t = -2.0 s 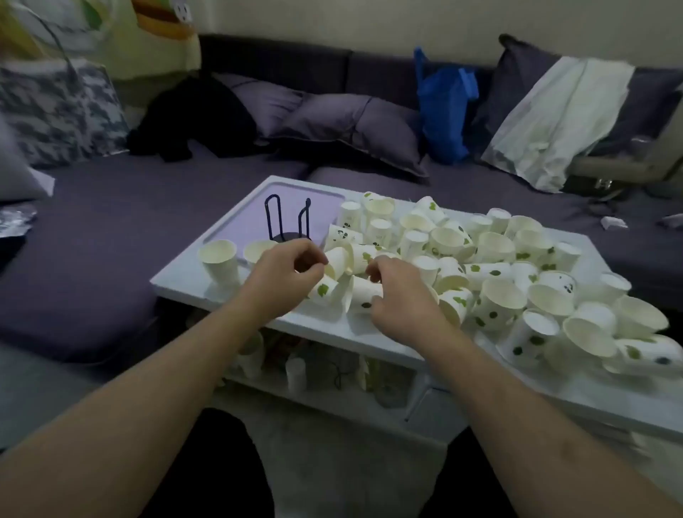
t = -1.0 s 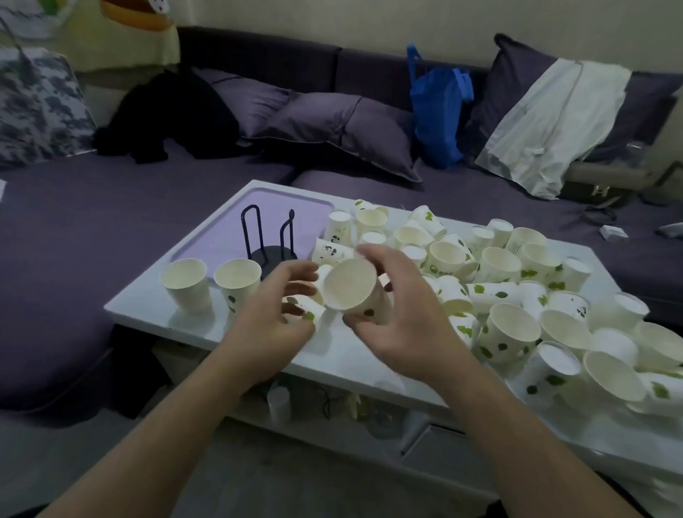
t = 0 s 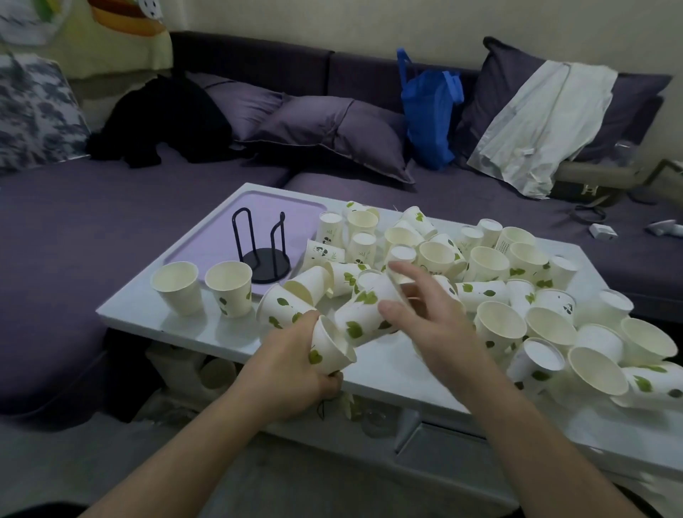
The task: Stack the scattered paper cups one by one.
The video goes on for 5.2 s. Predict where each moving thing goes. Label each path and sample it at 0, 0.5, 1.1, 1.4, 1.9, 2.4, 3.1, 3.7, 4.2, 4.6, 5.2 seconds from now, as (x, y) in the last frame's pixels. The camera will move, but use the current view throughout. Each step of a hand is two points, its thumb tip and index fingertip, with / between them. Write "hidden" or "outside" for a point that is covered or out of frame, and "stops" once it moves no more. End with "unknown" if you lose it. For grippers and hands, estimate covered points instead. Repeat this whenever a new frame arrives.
leaf-print paper cup: (329, 346) (296, 331) (259, 330) (242, 321) (275, 349) (252, 328) (180, 321) (196, 314) (171, 312) (139, 314) (220, 318)
leaf-print paper cup: (369, 311) (306, 323) hidden hidden hidden hidden hidden hidden hidden hidden hidden
leaf-print paper cup: (282, 308) (282, 308) (284, 319) (294, 318) (303, 299) (254, 311) hidden hidden hidden hidden hidden
leaf-print paper cup: (231, 288) (231, 288) (231, 288) (231, 288) (231, 288) (231, 288) (231, 287) (211, 297) hidden hidden hidden
plain white paper cup: (178, 287) (178, 287) (178, 287) (178, 287) (178, 287) (178, 287) (178, 287) (178, 287) (178, 287) (187, 284) (278, 273)
left hand: (345, 377)/(334, 333) (331, 352)/(310, 312) (287, 356)/(278, 326) (269, 349)/(257, 315) (309, 373)/(287, 337) (294, 334)/(273, 314) (216, 324)/(197, 311) (238, 320)/(219, 303) (211, 313)/(185, 300) (170, 317)/(148, 307) (259, 329)/(238, 311)
right hand: (380, 302)/(388, 266) (309, 318)/(287, 309) (288, 350)/(299, 320) (293, 337)/(296, 271) (300, 312)/(324, 267) (279, 315)/(271, 303) (232, 306)/(239, 305) (219, 290)/(219, 310) (209, 297)/(203, 278) (189, 307)/(192, 297) (290, 266)/(292, 286)

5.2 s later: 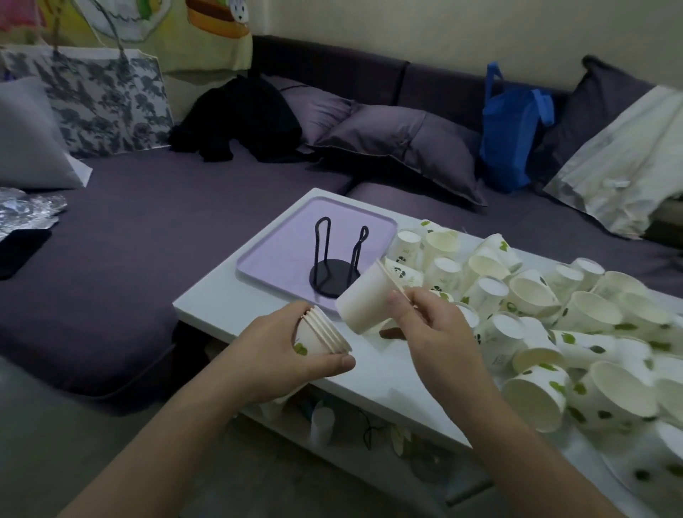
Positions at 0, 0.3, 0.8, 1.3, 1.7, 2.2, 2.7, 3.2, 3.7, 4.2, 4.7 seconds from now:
leaf-print paper cup: (311, 340) (345, 343) (351, 345) (331, 326) (338, 321) (389, 339) (392, 332) (401, 340) stops
plain white paper cup: (370, 297) (378, 319) (372, 333) hidden hidden hidden hidden hidden hidden hidden hidden
plain white paper cup: (377, 305) (377, 305) (377, 305) (370, 305) (415, 284) (410, 304) (392, 310) hidden hidden hidden hidden
leaf-print paper cup: (464, 319) (464, 319) (464, 319) (464, 319) (464, 319) (464, 319) (464, 319) (451, 334) (452, 306) (396, 281) (398, 302)
leaf-print paper cup: (426, 305) (426, 305) (426, 305) (426, 305) (426, 305) (426, 305) (426, 305) (426, 305) (426, 305) (426, 305) (415, 324)
left hand: (355, 361)/(326, 333) (396, 362)/(365, 329) (399, 361)/(371, 334) (361, 346)/(341, 309) (368, 348)/(350, 295) (414, 355)/(399, 304) (407, 337)/(395, 287) (390, 320)/(382, 284) (469, 339)/(440, 266) (415, 297)/(412, 240) (410, 323)/(409, 266)
right hand: (392, 294)/(388, 315) (396, 318)/(394, 351) (394, 335)/(377, 315) (387, 353)/(369, 296) (399, 316)/(418, 265) (400, 322)/(422, 265) (409, 342)/(414, 289) (458, 332)/(462, 327) (484, 309)/(487, 302) (474, 321)/(477, 308) (431, 350)/(416, 293)

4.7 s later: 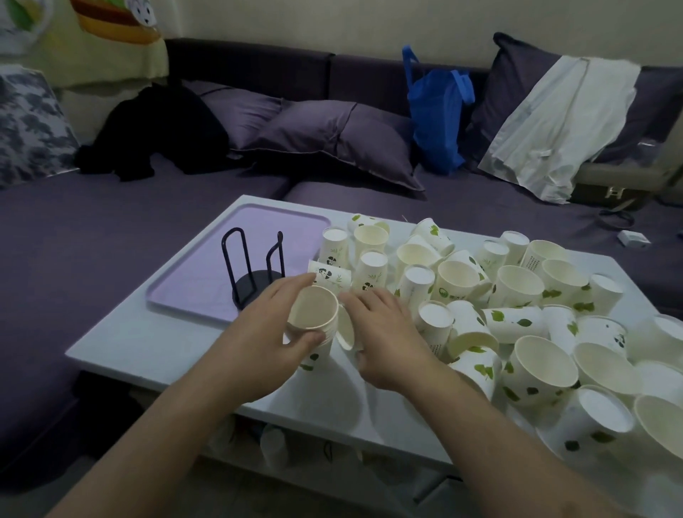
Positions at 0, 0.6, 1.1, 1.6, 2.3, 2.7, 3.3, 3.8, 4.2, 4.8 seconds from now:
leaf-print paper cup: (350, 326) (339, 271) (322, 313) hidden hidden hidden hidden hidden hidden hidden
panda-print paper cup: (432, 327) (432, 327) (432, 327) (432, 327) (432, 330) (408, 295) (324, 268) (322, 302) (321, 311) hidden
leaf-print paper cup: (475, 373) (475, 373) (475, 373) (459, 384) (479, 372) (478, 337) (400, 303) (413, 296) (407, 293) (323, 277)
left hand: (324, 332)/(317, 271) (333, 335)/(308, 267) (330, 338)/(316, 277) (421, 340)/(425, 302) (452, 341)/(432, 303) (419, 331)/(401, 261) (340, 309)/(315, 222) (345, 325)/(311, 248) (347, 328)/(322, 267) (322, 310)/(307, 254)
right hand: (362, 354)/(340, 295) (329, 283)/(355, 232) (318, 316)/(321, 268) (463, 370)/(467, 353) (495, 347)/(483, 348) (510, 314)/(508, 316) (403, 298)/(405, 276) (422, 297)/(415, 275) (422, 283)/(419, 273) (327, 272)/(333, 240)

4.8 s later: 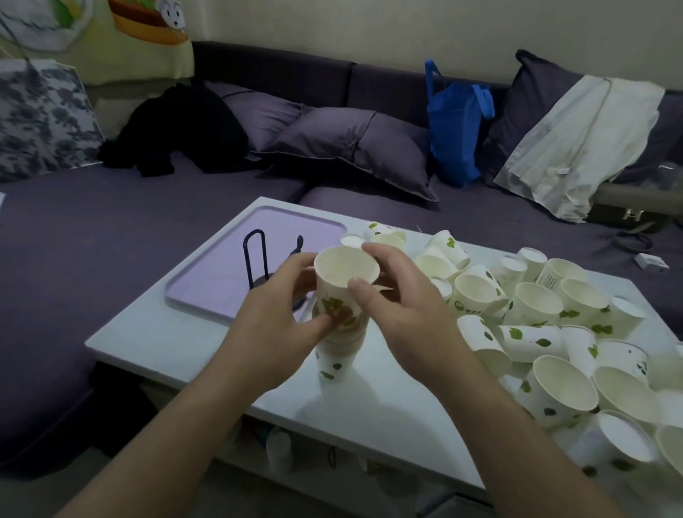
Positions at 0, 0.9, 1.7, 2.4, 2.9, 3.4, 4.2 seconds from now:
leaf-print paper cup: (345, 284) (356, 315) hidden hidden hidden hidden hidden
panda-print paper cup: (348, 283) (348, 283) (348, 222) (357, 273) (361, 313) hidden hidden
leaf-print paper cup: hidden hidden (477, 346) (468, 328) (461, 282) (369, 287) (380, 315)
left hand: (344, 317)/(332, 260) (314, 285)/(311, 275) (338, 228)/(340, 236) (353, 292)/(344, 296) (375, 340)/(352, 265) (367, 334)/(361, 274) (393, 343)/(367, 280)
right hand: (353, 279)/(359, 248) (418, 288)/(415, 283) (491, 333)/(471, 303) (506, 307)/(484, 302) (495, 275)/(483, 261) (411, 263)/(391, 247) (404, 286)/(396, 271)

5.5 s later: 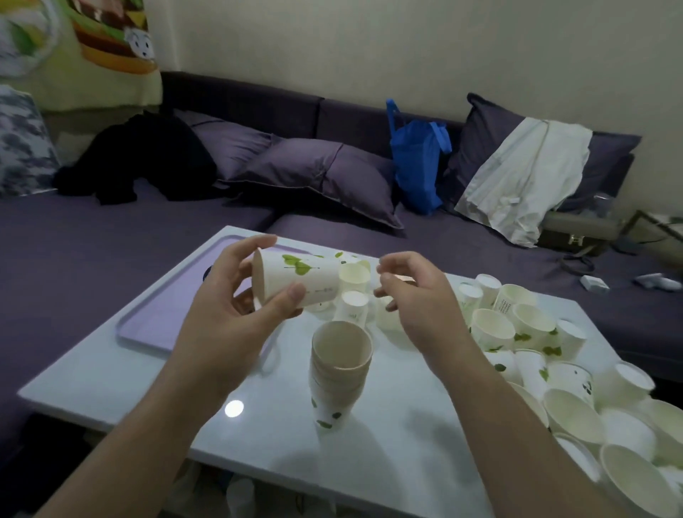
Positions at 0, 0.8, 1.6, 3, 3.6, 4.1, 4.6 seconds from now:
leaf-print paper cup: (296, 278) (290, 280) (322, 302) (354, 348) hidden hidden hidden
plain white paper cup: hidden (409, 264) (350, 352) hidden hidden hidden hidden
leaf-print paper cup: (521, 418) (521, 418) (521, 418) (510, 423) (470, 440) (464, 454) (455, 408)
leaf-print paper cup: (576, 457) (576, 457) (576, 457) (576, 457) (576, 457) (549, 483) (502, 373)
left hand: (299, 298)/(279, 241) (299, 300)/(266, 250) (338, 325)/(307, 245) (437, 439)/(454, 425) (484, 480)/(457, 410) (493, 497)/(457, 425) (477, 430)/(461, 374)
right hand: (386, 275)/(377, 262) (419, 282)/(424, 290) (401, 342)/(419, 362) (516, 431)/(493, 381) (503, 398)/(493, 393) (552, 462)/(569, 465) (507, 380)/(538, 392)

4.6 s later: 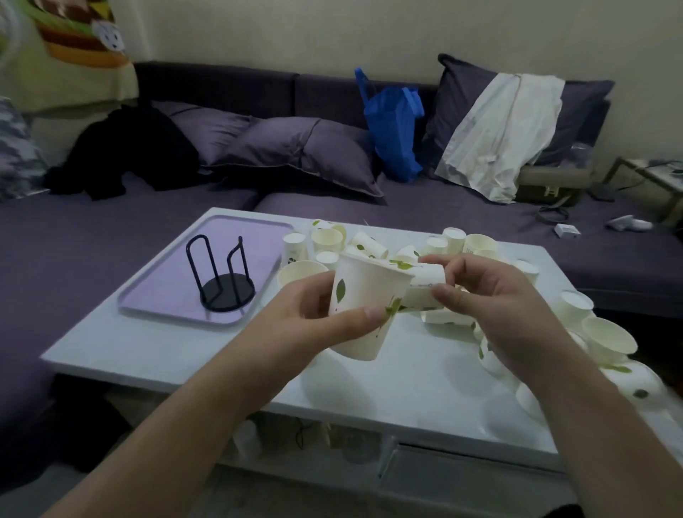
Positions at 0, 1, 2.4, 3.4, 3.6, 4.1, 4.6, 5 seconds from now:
leaf-print paper cup: (365, 304) (228, 212) (302, 273) hidden hidden hidden hidden hidden
leaf-print paper cup: (419, 286) (317, 223) hidden hidden hidden hidden hidden hidden
panda-print paper cup: (327, 261) (327, 261) (327, 261) (335, 226) (315, 195) (294, 212) (305, 276) (306, 277)
left hand: (379, 317)/(381, 287) (245, 230)/(245, 203) (297, 242)/(296, 236) (278, 221)/(282, 211) (286, 207)/(283, 186) (292, 214)/(277, 167) (320, 294)/(309, 232) (322, 290)/(311, 240)
right hand: (430, 296)/(450, 300) (297, 239)/(340, 206) (349, 272)/(344, 241) (335, 222)/(343, 207) (320, 201)/(332, 193) (347, 206)/(340, 210) (347, 283)/(342, 240) (336, 284)/(338, 252)

